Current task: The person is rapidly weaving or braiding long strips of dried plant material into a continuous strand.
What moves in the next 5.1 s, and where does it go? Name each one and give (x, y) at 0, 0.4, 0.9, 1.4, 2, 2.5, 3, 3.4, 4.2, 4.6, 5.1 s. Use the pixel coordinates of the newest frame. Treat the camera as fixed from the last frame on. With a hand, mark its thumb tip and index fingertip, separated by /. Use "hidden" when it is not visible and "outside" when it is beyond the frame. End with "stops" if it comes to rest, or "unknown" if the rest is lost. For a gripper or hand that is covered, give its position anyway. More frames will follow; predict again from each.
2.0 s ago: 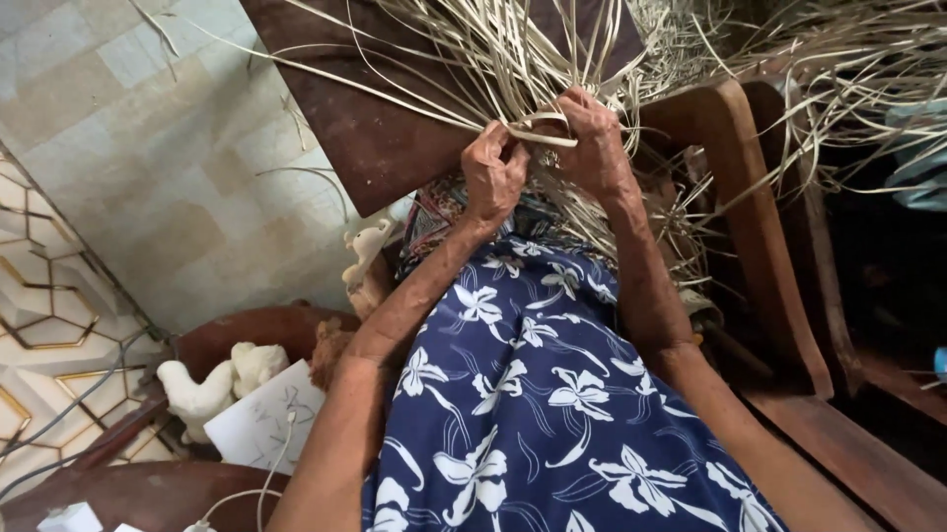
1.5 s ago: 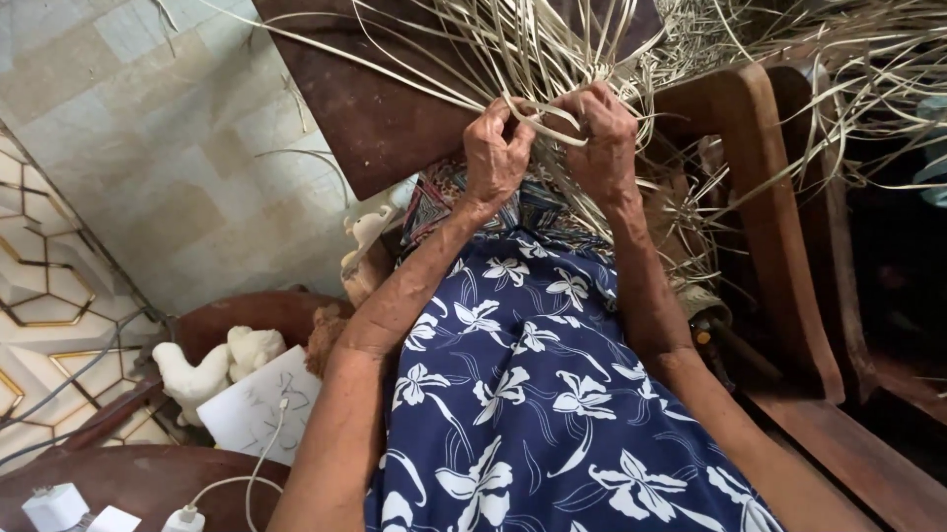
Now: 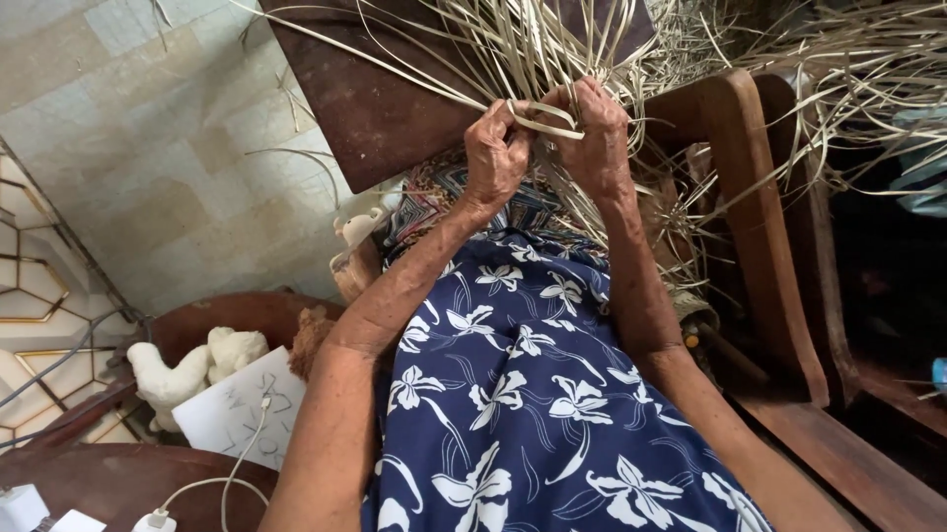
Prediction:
left hand: (531, 128)/(538, 110) (534, 124)/(537, 106) (538, 128)/(541, 115) (541, 130)/(534, 117) (533, 121)/(522, 130) (529, 120)/(529, 126) (533, 121)/(536, 120) (535, 118)/(539, 121) (542, 118)/(538, 104) (548, 128)/(544, 107) (537, 124)/(532, 122)
right hand: (535, 113)/(550, 111) (540, 112)/(551, 110) (548, 101)/(565, 104) (532, 119)/(549, 126) (543, 146)/(560, 151) (554, 141)/(549, 138) (554, 139)/(560, 161) (560, 137)/(565, 140) (538, 109)/(545, 99) (550, 96)/(550, 89) (540, 144)/(548, 135)

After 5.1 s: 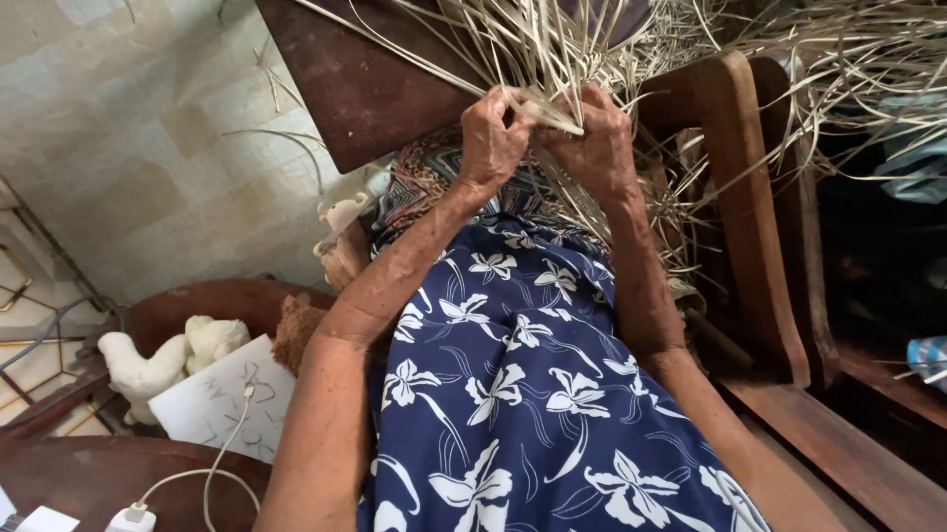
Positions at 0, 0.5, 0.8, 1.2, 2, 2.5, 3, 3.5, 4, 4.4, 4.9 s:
right hand: (536, 128)/(544, 118) (557, 119)/(556, 117) (555, 132)/(552, 121) (553, 130)/(550, 140) (542, 82)/(555, 71) (536, 95)/(541, 83) (536, 132)/(543, 116) (548, 134)/(559, 146) (548, 97)/(550, 97) (559, 93)/(566, 86) (550, 109)/(554, 101)

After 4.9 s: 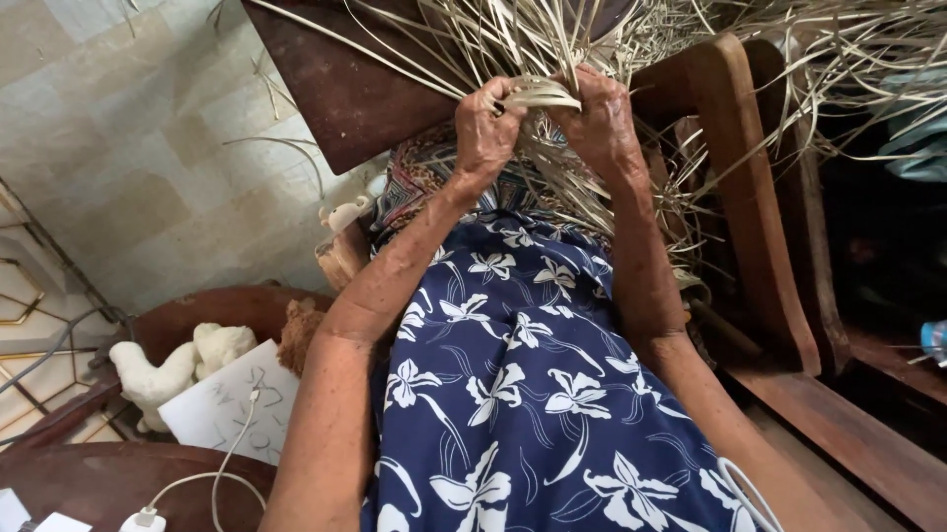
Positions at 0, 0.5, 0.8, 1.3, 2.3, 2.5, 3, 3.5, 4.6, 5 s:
left hand: (526, 97)/(526, 88) (539, 100)/(533, 84) (535, 98)/(521, 84) (514, 94)/(512, 95) (525, 103)/(523, 104) (525, 100)/(521, 104) (523, 94)/(526, 97) (537, 101)/(526, 89) (523, 99)/(522, 96) (522, 107)/(504, 88)
right hand: (542, 100)/(546, 91) (538, 89)/(545, 83) (530, 85)/(534, 73) (536, 122)/(543, 110) (563, 128)/(551, 131) (547, 123)/(557, 129) (521, 106)/(537, 104) (529, 94)/(531, 82) (533, 116)/(524, 93) (541, 113)/(547, 108)

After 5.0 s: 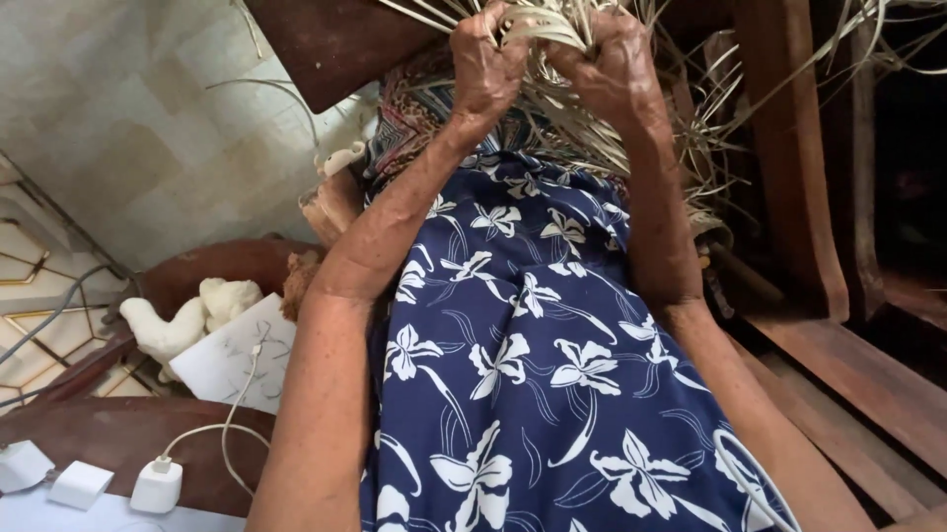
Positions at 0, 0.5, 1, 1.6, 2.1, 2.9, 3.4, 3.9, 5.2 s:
left hand: (530, 34)/(508, 9) (531, 32)/(528, 9) (549, 27)/(545, 9) (547, 35)/(539, 0) (536, 26)/(532, 17) (524, 18)/(521, 28) (533, 31)/(527, 41) (540, 28)/(529, 39) (550, 28)/(543, 22)
right hand: (552, 41)/(559, 34) (545, 53)/(545, 43) (545, 11)/outside (545, 22)/outside (538, 38)/(558, 18) (560, 49)/(575, 25) (547, 61)/(566, 47) (565, 50)/(579, 30) (541, 36)/(559, 32)

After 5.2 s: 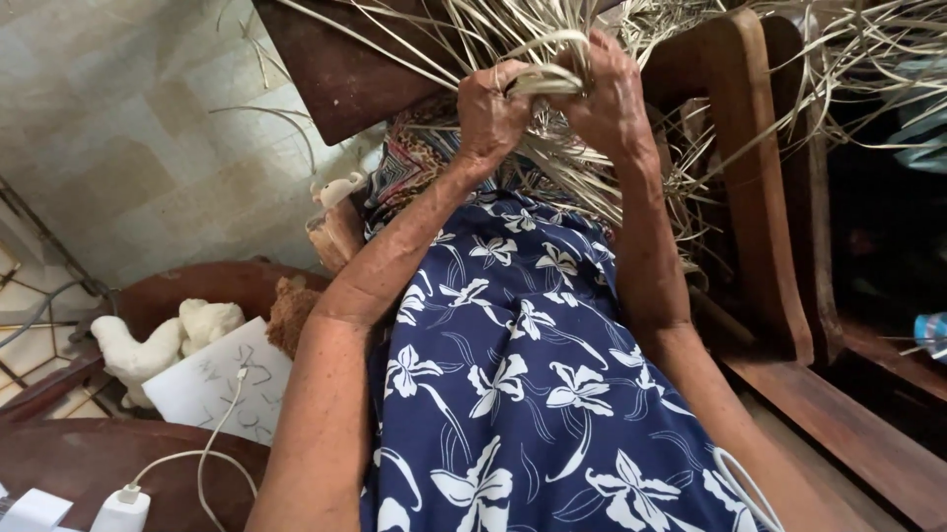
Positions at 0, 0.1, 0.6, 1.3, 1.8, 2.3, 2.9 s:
partly woven bundle of dried palm strips: (547, 74) (551, 73) (556, 75) (559, 73) (552, 60) stops
right hand: (539, 78)/(554, 74) (545, 91)/(547, 73) (552, 109)/(550, 86) (553, 105)/(570, 92) (561, 59)/(559, 65) (555, 58)/(555, 45) (556, 45)/(550, 32)

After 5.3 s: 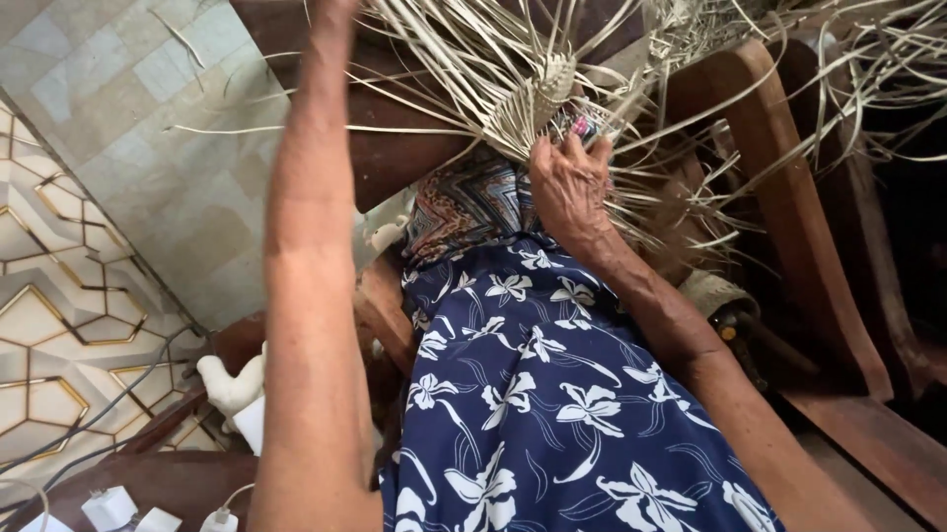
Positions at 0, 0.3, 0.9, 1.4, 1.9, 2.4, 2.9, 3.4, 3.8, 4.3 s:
partly woven bundle of dried palm strips: (539, 106) (538, 109) (532, 98) (519, 83) (505, 82) (512, 88) (497, 99) (507, 88) (509, 92) (510, 80)
left hand: outside (225, 21)/(227, 4) (447, 86)/(476, 64) (317, 32)/(296, 23) (477, 124)/(448, 103) outside outside (399, 130)/(392, 127) (461, 118)/(462, 124) (476, 107)/(475, 111)
right hand: (545, 153)/(542, 154) (531, 177)/(548, 136) (535, 160)/(540, 132) (526, 150)/(520, 116) (521, 153)/(507, 110) (529, 162)/(508, 123) (526, 173)/(493, 133) (517, 166)/(500, 117) (523, 165)/(511, 124) (504, 101)/(486, 94)

